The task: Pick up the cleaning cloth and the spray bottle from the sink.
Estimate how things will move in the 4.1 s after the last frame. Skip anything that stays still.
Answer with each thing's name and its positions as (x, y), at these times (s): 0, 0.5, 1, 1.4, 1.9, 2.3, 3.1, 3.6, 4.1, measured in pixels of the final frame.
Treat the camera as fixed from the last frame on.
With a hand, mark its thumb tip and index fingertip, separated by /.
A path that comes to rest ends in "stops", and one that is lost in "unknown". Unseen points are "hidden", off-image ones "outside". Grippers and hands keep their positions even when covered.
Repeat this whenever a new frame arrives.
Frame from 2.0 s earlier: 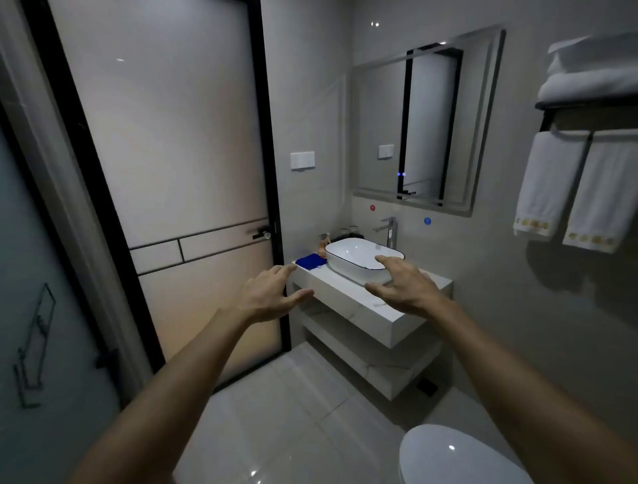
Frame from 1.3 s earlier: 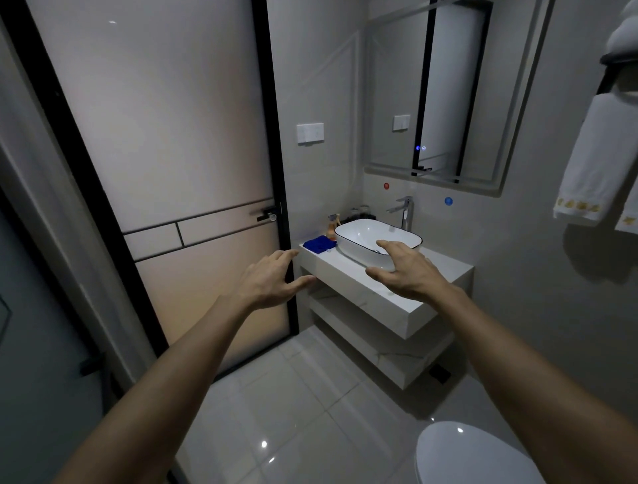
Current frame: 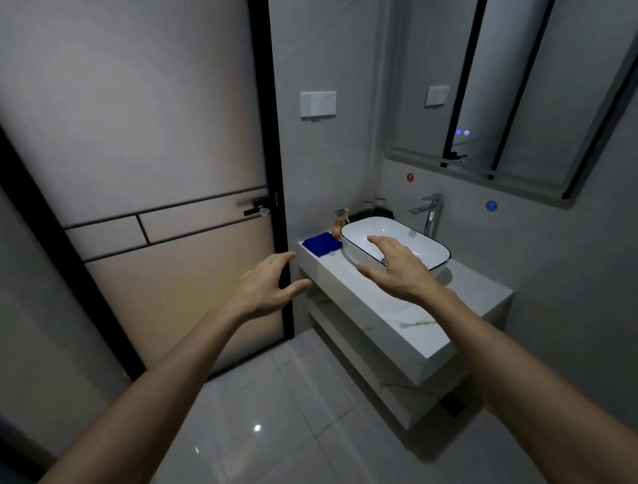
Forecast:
left hand: (310, 279)/(294, 249) (291, 237)/(283, 218) (299, 209)/(295, 196) (309, 204)/(304, 197) (305, 213)/(302, 215) (307, 225)/(306, 229) (311, 238)/(311, 239) (306, 247)/(314, 241) (306, 218)/(308, 219)
right hand: (359, 262)/(369, 234) (332, 233)/(340, 216) (332, 209)/(342, 199) (334, 203)/(339, 194) (329, 209)/(331, 206) (326, 221)/(330, 224) (329, 228)/(324, 226) (329, 225)/(323, 225) (319, 246)/(310, 235)

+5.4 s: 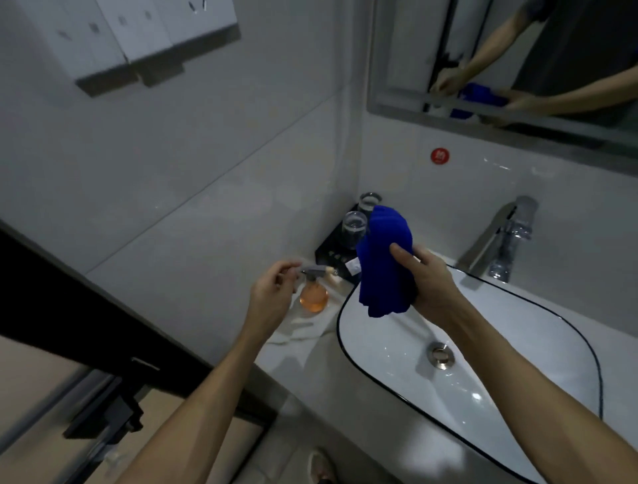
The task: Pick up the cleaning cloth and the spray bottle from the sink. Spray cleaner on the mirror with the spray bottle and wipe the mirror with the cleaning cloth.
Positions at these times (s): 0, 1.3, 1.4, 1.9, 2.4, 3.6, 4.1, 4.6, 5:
blue cleaning cloth: (385, 261) (463, 216) (481, 209) outside outside hidden hidden hidden hidden
orange spray bottle: (314, 291) (348, 252) (363, 238) (520, 167) outside hidden hidden hidden hidden
left hand: (292, 270)/(301, 266) (349, 239)/(348, 238) (366, 221)/(364, 219) (599, 58)/(579, 62) outside unknown
right hand: (393, 249)/(387, 244) (472, 196)/(468, 193) (493, 188)/(487, 185) outside outside unknown

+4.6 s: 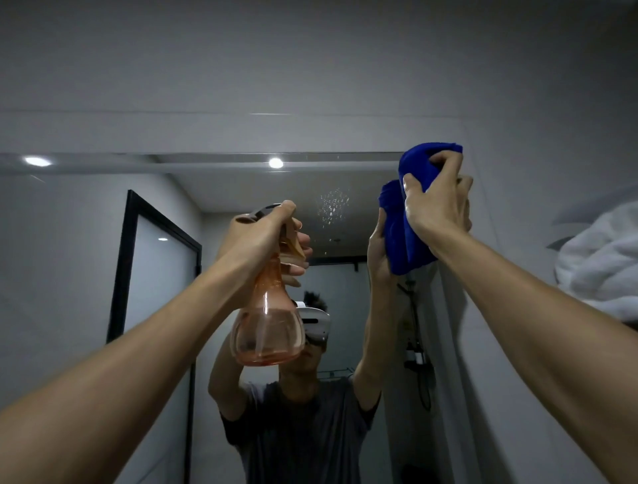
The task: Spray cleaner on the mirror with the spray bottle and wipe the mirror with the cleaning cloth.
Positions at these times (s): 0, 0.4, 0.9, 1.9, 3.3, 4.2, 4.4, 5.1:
blue cleaning cloth: (426, 195) (340, 203) (377, 188) (398, 174) (283, 210) (283, 178) (282, 165) (280, 212)
orange spray bottle: (268, 302) (240, 300) (238, 305) (224, 315) (76, 353) (52, 358) (72, 348) (59, 339)
left hand: (298, 204)/(303, 226) (269, 197)/(277, 217) (269, 199)/(279, 220) (255, 207)/(262, 224) (116, 242)/(139, 261) (92, 239)/(118, 254) (105, 235)/(129, 251) (87, 223)/(117, 238)
right hand: (413, 174)/(437, 157) (332, 186)/(332, 165) (373, 193)/(378, 168) (387, 179)/(403, 150) (270, 214)/(286, 186) (270, 183)/(281, 154) (263, 165)/(284, 137) (273, 224)/(283, 195)

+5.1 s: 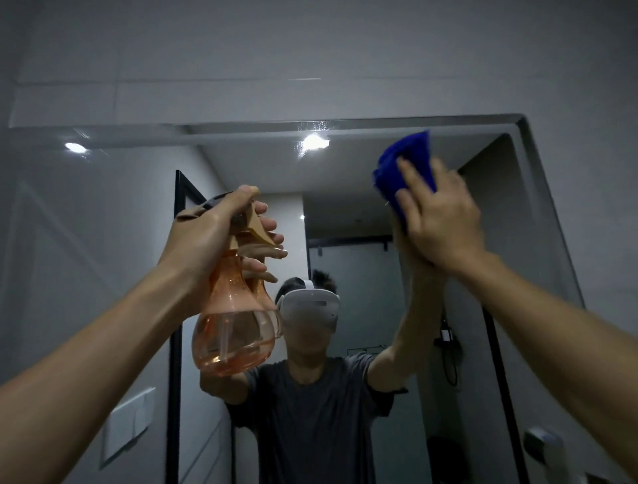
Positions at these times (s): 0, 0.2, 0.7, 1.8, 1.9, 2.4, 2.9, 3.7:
blue cleaning cloth: (406, 178) (430, 147) (316, 239) (301, 165) (258, 160) (249, 170) (269, 127) (333, 159)
orange spray bottle: (232, 304) (226, 305) (211, 338) (39, 357) (26, 350) (71, 335) (64, 315) (79, 350)
left hand: (253, 187)/(269, 204) (245, 187)/(261, 206) (233, 204)/(246, 225) (69, 210)/(108, 229) (54, 200)/(95, 217) (90, 196)/(126, 215) (78, 183)/(115, 200) (103, 219)/(137, 237)
right hand: (402, 190)/(406, 160) (414, 145)/(431, 116) (320, 274)/(311, 237) (284, 179)/(302, 146) (241, 181)/(257, 149) (254, 197)/(250, 161) (260, 144)/(266, 111) (325, 171)/(337, 140)

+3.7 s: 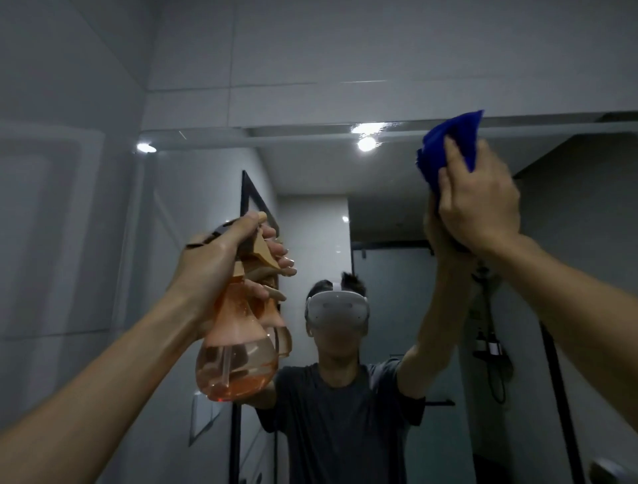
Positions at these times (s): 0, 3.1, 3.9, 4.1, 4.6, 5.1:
blue cleaning cloth: (450, 158) (145, 284) (178, 240) (167, 286) (389, 240) (636, 251)
orange spray bottle: (236, 331) (81, 339) (48, 345) (41, 405) (227, 477) outside
left hand: (259, 212)/(277, 229) (74, 187)/(105, 218) (56, 184)/(96, 217) (60, 231)/(98, 259) (254, 301)/(269, 323) (524, 344)/(529, 363)
right hand: (442, 170)/(454, 139) (173, 315)/(124, 287) (137, 272)/(115, 240) (162, 320)/(129, 287) (391, 266)/(386, 229) (632, 272)/outside

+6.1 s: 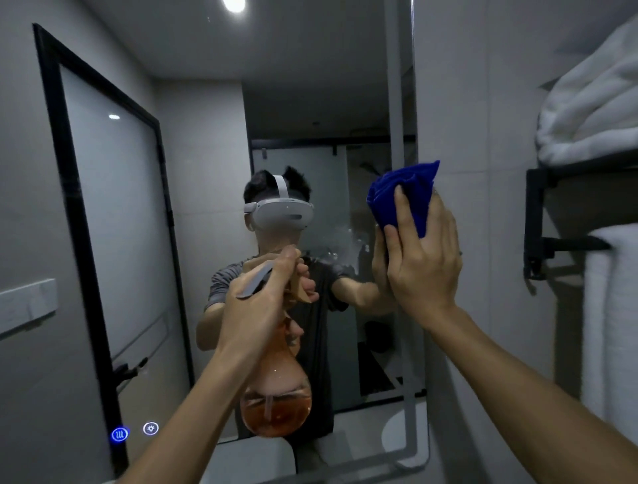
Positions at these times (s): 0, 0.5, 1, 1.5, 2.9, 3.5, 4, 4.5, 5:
blue cleaning cloth: (403, 202) (388, 198) (322, 277) (403, 114) (258, 276) (218, 166) (153, 332) (220, 90) (144, 319)
orange spray bottle: (276, 367) (269, 361) (246, 373) (224, 368) (61, 423) outside outside outside outside
left hand: (294, 248)/(309, 268) (289, 244)/(305, 259) (264, 254)/(282, 267) (247, 242)/(267, 255) (110, 270)/(137, 282) outside/(48, 292) outside/(28, 292) outside/(2, 289) outside
right hand: (392, 222)/(407, 188) (382, 222)/(386, 184) (319, 302)/(304, 278) (394, 132)/(410, 92) (269, 293)/(250, 270) (214, 189)/(222, 148) (162, 355)/(127, 346) (207, 111)/(222, 68) (163, 336)/(129, 323)

